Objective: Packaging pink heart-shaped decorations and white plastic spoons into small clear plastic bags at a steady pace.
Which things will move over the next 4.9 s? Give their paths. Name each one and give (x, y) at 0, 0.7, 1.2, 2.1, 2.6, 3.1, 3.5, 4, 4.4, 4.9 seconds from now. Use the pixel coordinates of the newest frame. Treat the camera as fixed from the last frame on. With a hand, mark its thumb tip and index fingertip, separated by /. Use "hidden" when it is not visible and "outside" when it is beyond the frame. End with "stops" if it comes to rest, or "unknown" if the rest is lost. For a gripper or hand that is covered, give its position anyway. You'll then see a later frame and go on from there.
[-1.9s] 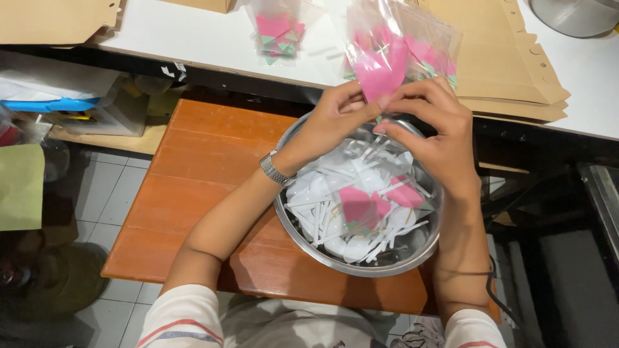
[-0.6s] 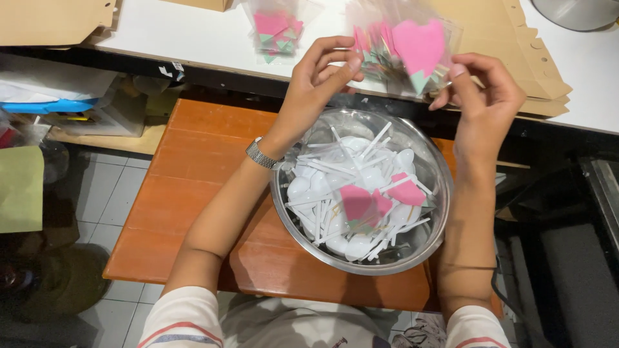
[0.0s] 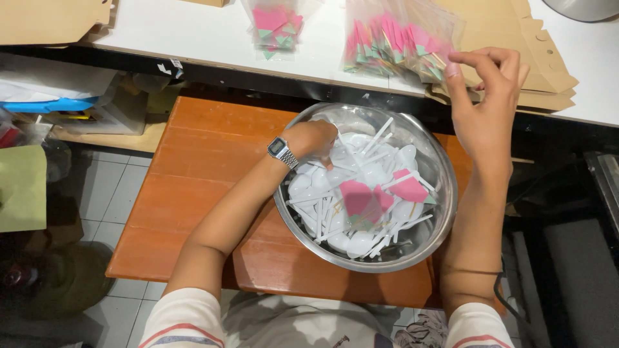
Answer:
clear bag with pink heart decoration: (355, 191) (365, 112) (365, 96) (360, 96) (390, 65) (368, 72) (352, 67) (351, 97) (440, 38) (443, 52)
left hand: (328, 171)/(324, 151) (351, 62)/(345, 46) (368, 76)/(379, 59) (326, 40)/(330, 33) (321, 42)/(305, 20) (376, 84)/(369, 70) (344, 50)/(350, 32) (324, 38)/(333, 28) (381, 118)/(374, 116) (333, 169)/(329, 139)
right hand: (452, 65)/(444, 58) (378, 132)/(383, 132) (379, 122)/(381, 115) (380, 124)/(382, 119) (408, 88)/(411, 85) (392, 105)/(399, 83) (380, 116)/(381, 96) (385, 115)/(385, 126) (469, 54)/(455, 68) (444, 62)/(434, 98)

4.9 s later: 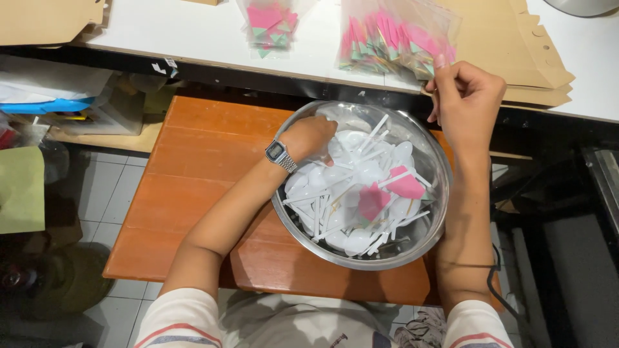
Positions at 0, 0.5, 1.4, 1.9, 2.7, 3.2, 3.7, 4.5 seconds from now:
clear bag with pink heart decoration: (371, 198) (371, 198) (371, 163) (361, 96) (364, 67) (341, 89) (342, 82) (429, 48)
left hand: (330, 167)/(326, 137) (370, 139)/(372, 126) (393, 160)/(392, 100) (367, 77)/(358, 71) (368, 71)/(383, 99) (303, 26)/(332, 25) (308, 27)/(327, 23) (324, 167)/(325, 148)
right hand: (439, 58)/(428, 94) (365, 148)/(369, 120) (376, 121)/(374, 114) (373, 121)/(374, 121) (384, 96)/(392, 77) (369, 121)/(370, 119) (376, 113)/(377, 116) (421, 85)/(428, 119)

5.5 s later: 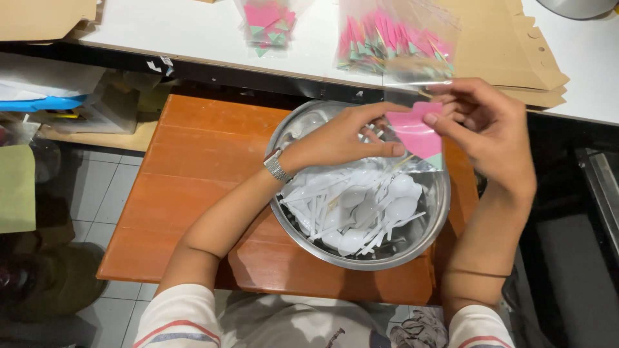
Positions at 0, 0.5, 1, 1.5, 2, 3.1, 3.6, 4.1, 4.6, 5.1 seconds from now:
clear bag with pink heart decoration: (417, 126) (347, 98) (346, 95) (358, 60) (347, 92) (340, 94) (419, 52) (425, 47) hidden hidden
empty clear plastic bag: hidden hidden hidden hidden hidden hidden (347, 165) (347, 165) (340, 177) (356, 157)
left hand: (403, 152)/(417, 114) (334, 51)/(354, 33) (315, 41)/(325, 32) (360, 76)/(368, 54) (319, 44)/(335, 26) (302, 32)/(296, 3) (346, 160)/(347, 143) (306, 172)/(312, 144) (317, 175)/(310, 162) (316, 185)/(332, 167)
right hand: (425, 121)/(430, 90) (366, 126)/(369, 127) (369, 119)/(369, 122) (371, 100)/(379, 86) (358, 123)/(364, 116) (364, 125)/(361, 102) (436, 63)/(424, 65) (464, 58)/(461, 44) (364, 180)/(363, 149) (377, 134)/(379, 133)

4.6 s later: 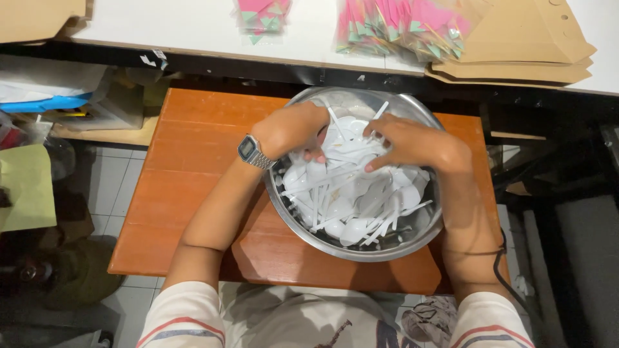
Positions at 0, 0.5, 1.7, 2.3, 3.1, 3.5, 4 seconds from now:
empty clear plastic bag: (343, 166) (358, 146) (359, 103) (398, 53) (234, 31) (136, 18) (136, 18)
left hand: (321, 165)/(313, 152) (318, 176)/(335, 157) (372, 119)/(374, 52) (374, 114)/(387, 74) (153, 22)/outside outside (378, 88)/(399, 83)
right hand: (369, 169)/(368, 136) (382, 120)/(384, 119) (366, 125)/(362, 82) (406, 64)/(417, 38) (444, 42)/(456, 20) (433, 58)/(420, 41) (443, 60)/(420, 42)

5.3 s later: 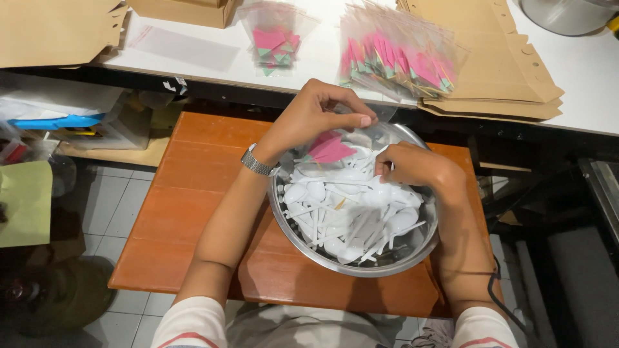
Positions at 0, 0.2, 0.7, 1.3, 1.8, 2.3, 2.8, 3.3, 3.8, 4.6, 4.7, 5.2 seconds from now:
clear bag with pink heart decoration: (334, 145) (347, 127) (322, 145) (332, 164) (324, 161) (323, 162) (336, 153) (335, 157) (344, 133) (480, 76) (483, 84) (489, 81)
white plastic spoon: hidden (385, 166) (455, 96) hidden (399, 110) (384, 116) (322, 111) (325, 141) (332, 121) (475, 62) (479, 71) (481, 75)
left hand: (372, 124)/(378, 114) (365, 110)/(375, 106) (369, 135)/(365, 133) (371, 163)/(364, 158) (367, 159)/(359, 156) (368, 157)/(358, 154) (370, 147)/(372, 141) (370, 132)/(373, 124) (362, 94)/(364, 92) (365, 100)/(369, 92) (367, 104)/(369, 97) (370, 110)/(372, 110)
right hand: (386, 178)/(383, 179) (390, 161)/(382, 158) (502, 91)/(517, 86) (431, 113)/(432, 104) (440, 95)/(442, 90) (427, 100)/(428, 94) (386, 99)/(398, 98) (367, 120)/(363, 114) (365, 122)/(367, 119) (504, 70)/(515, 59) (508, 76)/(517, 70) (435, 88)/(436, 78)

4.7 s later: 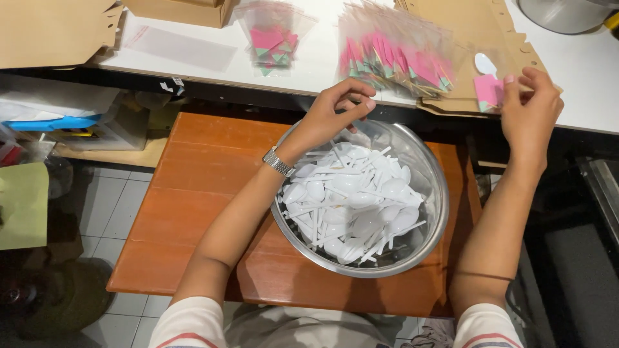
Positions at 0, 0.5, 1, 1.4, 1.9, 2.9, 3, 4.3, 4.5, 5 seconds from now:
white plastic spoon: (489, 73) (502, 80) stops
clear bag with pink heart decoration: hidden (440, 70) (348, 142) (319, 161) (327, 161) (345, 162) (344, 163) (355, 145) (356, 135) (387, 106)
white plastic spoon: hidden hidden hidden hidden (368, 197) (427, 97) (413, 101) (359, 125) (358, 114) (374, 93)
left hand: (372, 105)/(373, 98) (375, 111)/(377, 112) (364, 118)/(379, 114) (344, 150)/(344, 151) (350, 140)/(354, 147) (380, 150)/(372, 153) (380, 150)/(371, 151) (372, 115)/(373, 110) (373, 94)/(375, 88) (337, 66)/(344, 49)
right hand: (512, 77)/(521, 71) (440, 89)/(440, 78) (368, 185)/(362, 185) (376, 192)/(361, 168) (379, 206)/(374, 200) (417, 90)/(492, 53) (411, 90)/(465, 52) (386, 108)/(396, 89) (360, 131)/(364, 114) (397, 124)/(390, 111)

